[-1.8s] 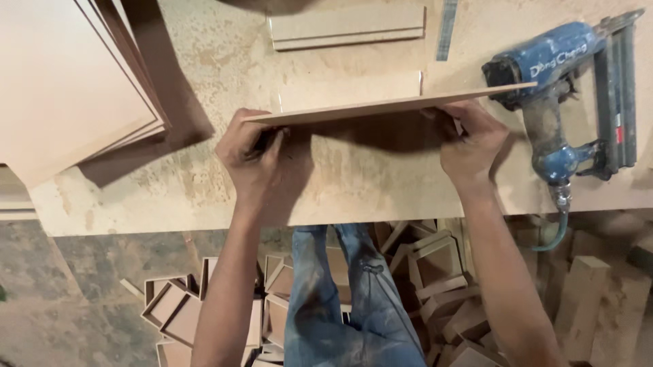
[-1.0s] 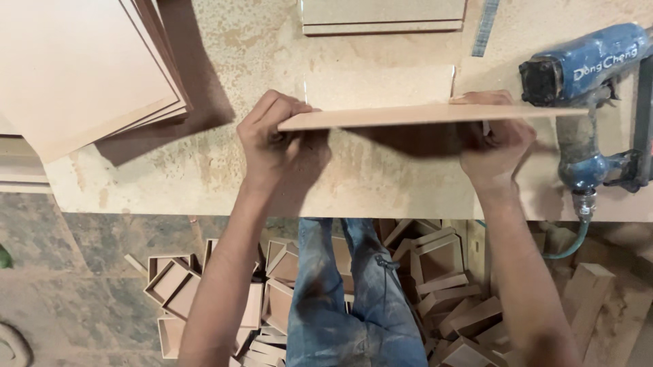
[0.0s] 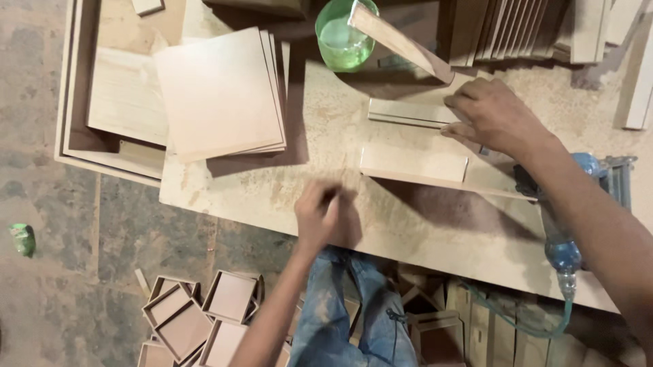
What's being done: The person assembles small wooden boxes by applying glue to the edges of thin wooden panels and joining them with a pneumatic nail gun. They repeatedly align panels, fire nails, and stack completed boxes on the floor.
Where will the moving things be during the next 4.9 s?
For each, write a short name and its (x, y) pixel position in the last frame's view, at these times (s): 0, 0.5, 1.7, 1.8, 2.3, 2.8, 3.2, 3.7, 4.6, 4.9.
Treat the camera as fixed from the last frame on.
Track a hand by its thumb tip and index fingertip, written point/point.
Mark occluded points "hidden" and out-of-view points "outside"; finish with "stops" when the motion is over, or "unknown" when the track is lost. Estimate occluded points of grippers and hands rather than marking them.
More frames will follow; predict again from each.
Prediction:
grooved wooden strip with glued ends: (412, 112) (570, 87) (419, 174) (419, 173) (426, 177) (427, 178) (424, 177) (415, 181) (437, 178) (418, 167)
left hand: (335, 197)/(335, 186) (392, 261)/(377, 213) (442, 212)/(474, 160) (441, 212)/(476, 160) (434, 210)/(470, 157) (434, 212)/(473, 160) (439, 213)/(473, 158) (478, 203)/(474, 164) (479, 198)/(450, 176) (467, 172)/(437, 159)
right hand: (449, 132)/(451, 104) (534, 202)/(541, 169) (477, 213)/(485, 195) (476, 211)/(485, 195) (475, 209)/(490, 194) (474, 214)/(488, 196) (476, 215)/(491, 193) (482, 211)/(490, 190) (490, 268)/(499, 259) (528, 295)/(543, 287)

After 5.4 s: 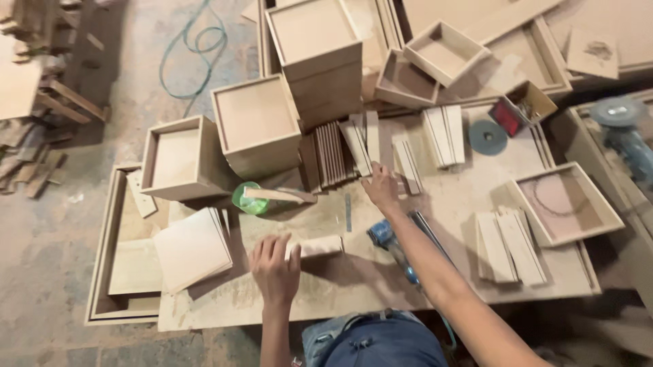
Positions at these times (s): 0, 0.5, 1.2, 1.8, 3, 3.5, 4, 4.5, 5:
grooved wooden side strip: (358, 149) (321, 170) (175, 274) (175, 312) (259, 282) (264, 277) (271, 273) (263, 274) (264, 276)
grooved wooden side strip: (454, 134) (454, 134) (454, 134) (455, 129) (388, 262) (424, 277) (406, 271) (382, 258) (374, 254)
left hand: (297, 247)/(289, 236) (337, 209)/(341, 179) (198, 256)/(164, 247) (197, 296)/(166, 294) (270, 281)/(260, 263) (272, 276)/(267, 253) stops
right hand: (357, 176)/(372, 155) (372, 210)/(369, 215) (433, 154)/(448, 150) (436, 147)/(453, 144) (366, 268)/(370, 248) (372, 276)/(386, 256) (360, 272)/(367, 250) (354, 266)/(349, 239) (351, 264)/(344, 241)

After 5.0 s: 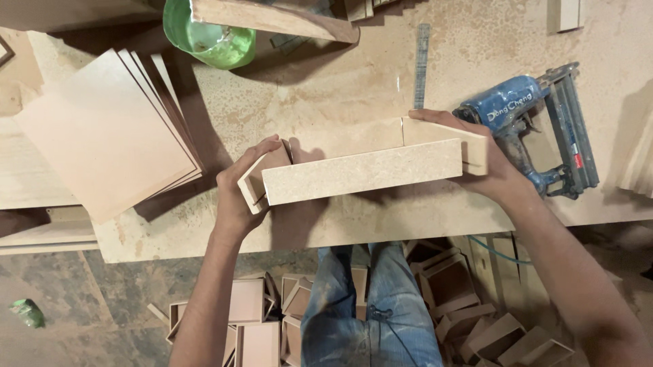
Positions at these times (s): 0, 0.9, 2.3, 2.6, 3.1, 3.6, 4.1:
grooved wooden strip with glued ends: (362, 171) (375, 169) (383, 171) (388, 170) (385, 172) (400, 177) (403, 179)
grooved wooden side strip: (262, 175) (285, 171) (296, 172) (295, 174) (287, 173) (292, 177) (295, 178)
left hand: (286, 184)/(277, 143) (296, 175)/(287, 137) (297, 182)/(299, 136) (296, 180)/(303, 138) (291, 182)/(291, 133) (305, 175)/(299, 132) (301, 174)/(296, 131)
right hand: (424, 163)/(411, 119) (431, 168)/(416, 107) (437, 179)/(411, 112) (430, 168)/(411, 112) (428, 145)/(410, 107) (424, 125)/(415, 111) (428, 138)/(414, 115)

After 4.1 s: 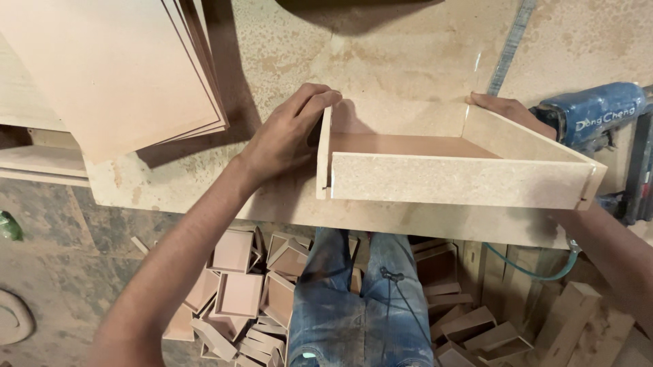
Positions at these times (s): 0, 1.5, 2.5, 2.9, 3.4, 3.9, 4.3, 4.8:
thin square wooden panel: (410, 147) hidden (444, 147) (450, 140) (424, 145) (435, 162) (432, 165) (443, 168)
grooved wooden strip with glued ends: (401, 117) (405, 127) (426, 118) (421, 107) (429, 113) (408, 124) stops
grooved wooden strip with glued ends: (459, 180) (446, 164) (452, 184) (462, 185) (461, 185) (477, 212) (468, 237) (473, 233)
grooved wooden side strip: (324, 150) (322, 144) (327, 113) (330, 96) (325, 164) (335, 167) (333, 178) (338, 176)
grooved wooden side strip: (525, 141) (521, 138) (528, 144) (532, 147) (528, 144) (531, 150) (522, 154) (530, 152)
left hand: (331, 146)/(339, 96) (296, 122)/(318, 96) (345, 173)/(414, 153) (347, 174)/(416, 149) (301, 160)/(404, 139) (323, 114)/(390, 122) (320, 112)/(386, 112) (324, 128)/(332, 92)
right hand: (489, 136)/(477, 105) (625, 169)/(627, 120) (579, 144)/(489, 155) (618, 177)/(494, 139) (509, 212)/(507, 113) (501, 110)/(463, 97) (561, 105)/(458, 107) (566, 100)/(475, 98)

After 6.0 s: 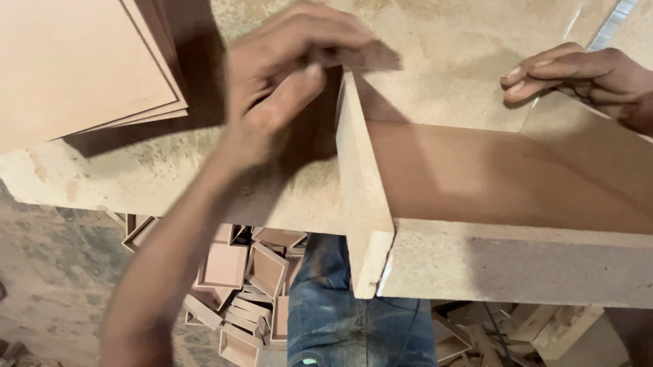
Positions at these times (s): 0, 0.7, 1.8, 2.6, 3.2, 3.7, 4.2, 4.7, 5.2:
thin square wooden panel: (485, 178) (493, 203) hidden (375, 79) (379, 68) hidden hidden hidden hidden
grooved wooden strip with glued ends: (444, 104) (455, 106) (430, 79) (444, 188) hidden hidden hidden hidden hidden
grooved wooden strip with glued ends: (520, 263) (528, 294) (469, 131) (497, 137) (467, 261) hidden hidden hidden hidden
grooved wooden side strip: (362, 183) (360, 219) (341, 101) (374, 42) (459, 123) (507, 200) (508, 197) (549, 260) (529, 239)
grooved wooden side strip: (592, 151) (603, 148) (578, 118) hidden hidden hidden hidden hidden hidden
blue pneumatic nail gun: outside outside outside outside outside outside outside (636, 119) outside
left hand: (331, 65)/(373, 45) (354, 71)/(426, 75) (280, 199)/(282, 171) (378, 139)/(387, 139) (392, 181)/(391, 162) (502, 353)/outside (495, 333)/(509, 345) (460, 363)/outside (453, 342)/(505, 353)
right hand: (606, 95)/(527, 75) (634, 105)/(536, 53) (568, 198)/(625, 145) (577, 286)/(617, 217) (529, 232)/(526, 184) (558, 279)/(569, 258) (558, 288)/(581, 286) (614, 201)/outside outside

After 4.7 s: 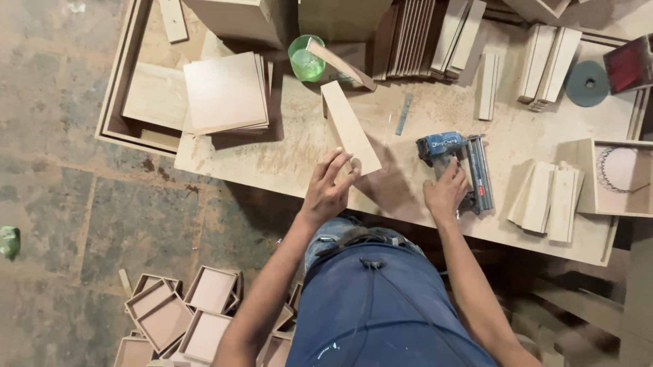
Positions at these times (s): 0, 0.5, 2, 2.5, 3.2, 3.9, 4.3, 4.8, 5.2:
blue pneumatic nail gun: (454, 168) (463, 185) (432, 198) (545, 214) (551, 192) (506, 189) (515, 188) (506, 184) (505, 176)
metal strip of nails: (403, 114) (403, 114) (403, 114) (403, 114) (403, 114) (409, 101) (411, 108) (428, 111) (488, 143)
left hand: (345, 180)/(355, 171) (342, 173)/(354, 168) (344, 174)/(355, 167) (407, 243)/(423, 179) (400, 231)/(383, 220) (414, 100)/(412, 97) (409, 107)/(402, 102) (432, 115)/(425, 115) (484, 150)/(479, 146)
right hand: (425, 176)/(456, 149) (453, 195)/(452, 193) (419, 222)/(421, 212) (493, 252)/(503, 201) (562, 215)/(554, 174) (526, 205)/(507, 173) (535, 199)/(519, 173) (525, 193)/(510, 169) (523, 186)/(506, 163)

